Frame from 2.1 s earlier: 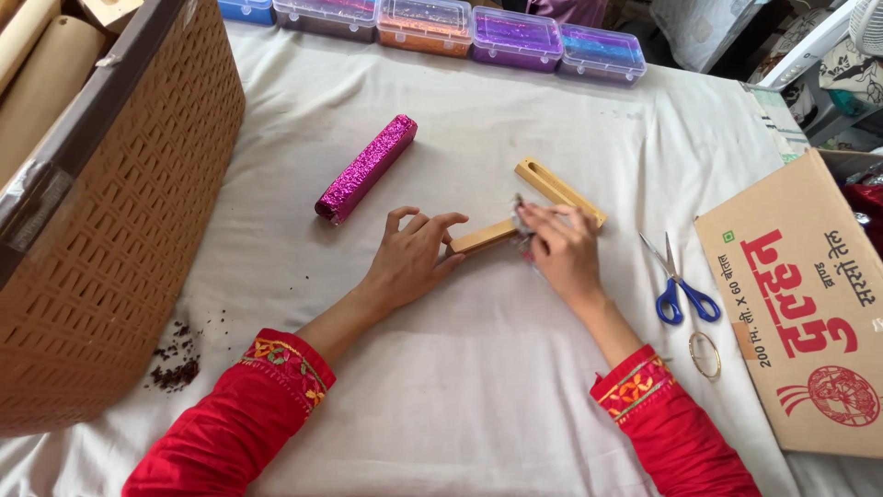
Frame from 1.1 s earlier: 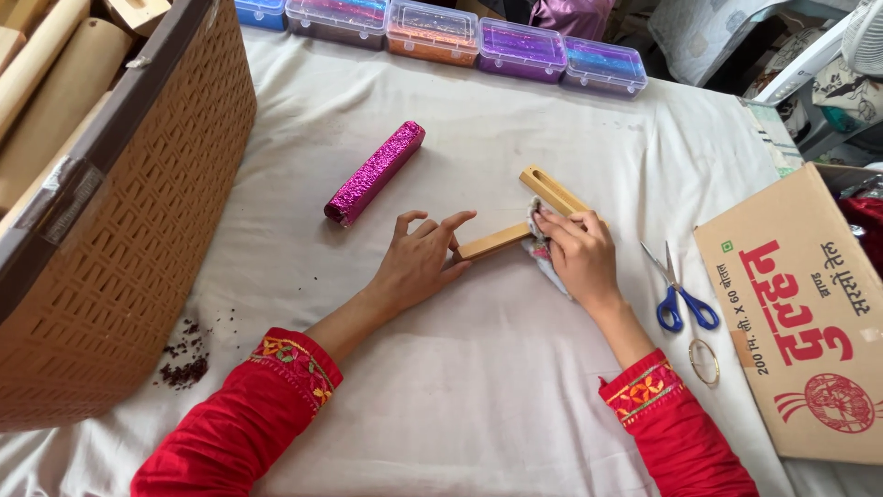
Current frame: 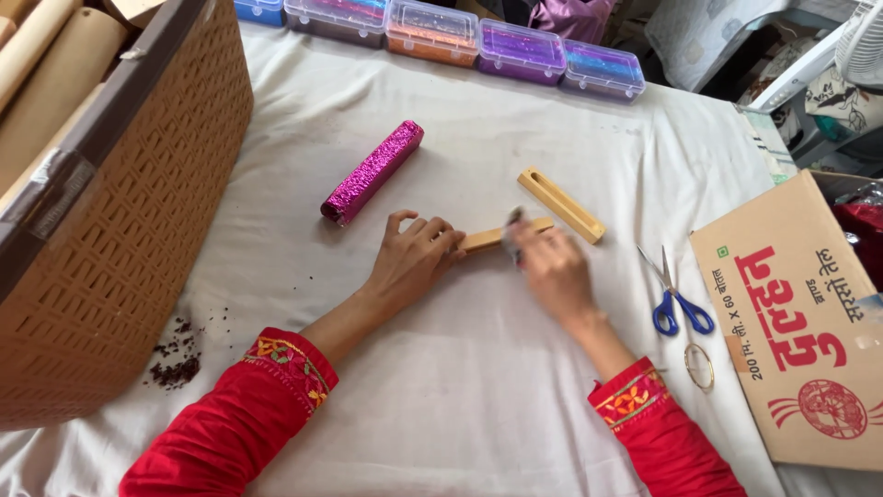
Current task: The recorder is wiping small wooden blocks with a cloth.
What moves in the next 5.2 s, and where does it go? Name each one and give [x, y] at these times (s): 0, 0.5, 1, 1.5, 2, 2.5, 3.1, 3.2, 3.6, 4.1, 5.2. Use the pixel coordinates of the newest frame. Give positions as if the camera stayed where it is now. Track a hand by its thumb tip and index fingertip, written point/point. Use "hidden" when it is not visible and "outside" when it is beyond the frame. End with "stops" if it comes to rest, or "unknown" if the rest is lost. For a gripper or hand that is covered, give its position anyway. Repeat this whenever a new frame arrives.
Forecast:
floral cloth: [515, 232] [523, 234] [512, 233] [510, 234] [509, 234] [540, 223] [482, 233] [476, 235] [477, 240] [478, 240] [461, 248]
left hand: [463, 251]/[457, 240] [468, 264]/[461, 249] [473, 269]/[452, 249] [472, 266]/[452, 252] [473, 272]/[451, 253] [462, 258]/[439, 244] [460, 260]/[449, 241] [459, 260]/[450, 241] [465, 261]/[451, 241] [461, 258]/[451, 236] [451, 257]/[457, 213]
right hand: [529, 243]/[512, 226] [532, 244]/[522, 232] [527, 251]/[512, 231] [523, 255]/[509, 242] [519, 260]/[506, 240] [544, 237]/[544, 207] [510, 263]/[480, 238] [506, 266]/[473, 242] [496, 271]/[473, 239] [505, 265]/[475, 242] [493, 270]/[466, 240]

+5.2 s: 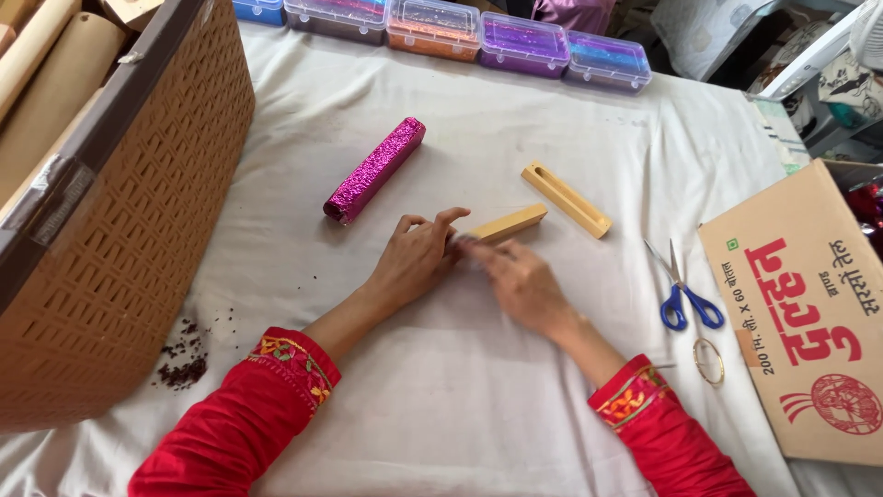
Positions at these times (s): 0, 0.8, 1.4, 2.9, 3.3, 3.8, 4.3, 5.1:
grooved wooden block: [501, 226] [503, 237] [509, 237] [511, 238] [498, 239] [497, 241] stops
grooved wooden block: [567, 199] [567, 199] [567, 199] [567, 199] [567, 199] [567, 199] [581, 212] [510, 230]
floral cloth: [466, 244] [540, 204] [479, 246] [487, 241] [543, 217] [703, 244] stops
left hand: [456, 254]/[461, 209] [472, 268]/[485, 218] [469, 266]/[470, 211] [470, 264]/[471, 214] [457, 256]/[451, 229] [452, 248]/[453, 210] [455, 247]/[458, 212] [466, 252]/[454, 195]
right hand: [498, 266]/[471, 236] [541, 235]/[527, 210] [502, 269]/[482, 248] [498, 269]/[478, 248] [559, 229]/[545, 217] [628, 207]/[637, 188] [613, 206]/[606, 198] [525, 247]/[526, 218]

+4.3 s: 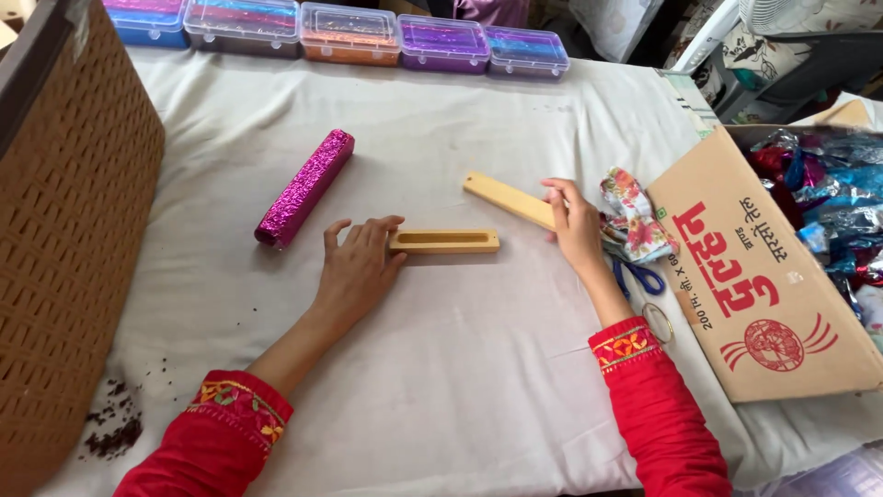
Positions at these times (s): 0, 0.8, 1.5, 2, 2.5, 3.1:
grooved wooden block: [517, 203] [447, 232] stops
left hand: [400, 255]/[397, 218] [411, 258]/[388, 203] [403, 255]/[380, 200] stops
right hand: [550, 192]/[544, 185] [470, 245]/[467, 215] [470, 253]/[471, 212] stops

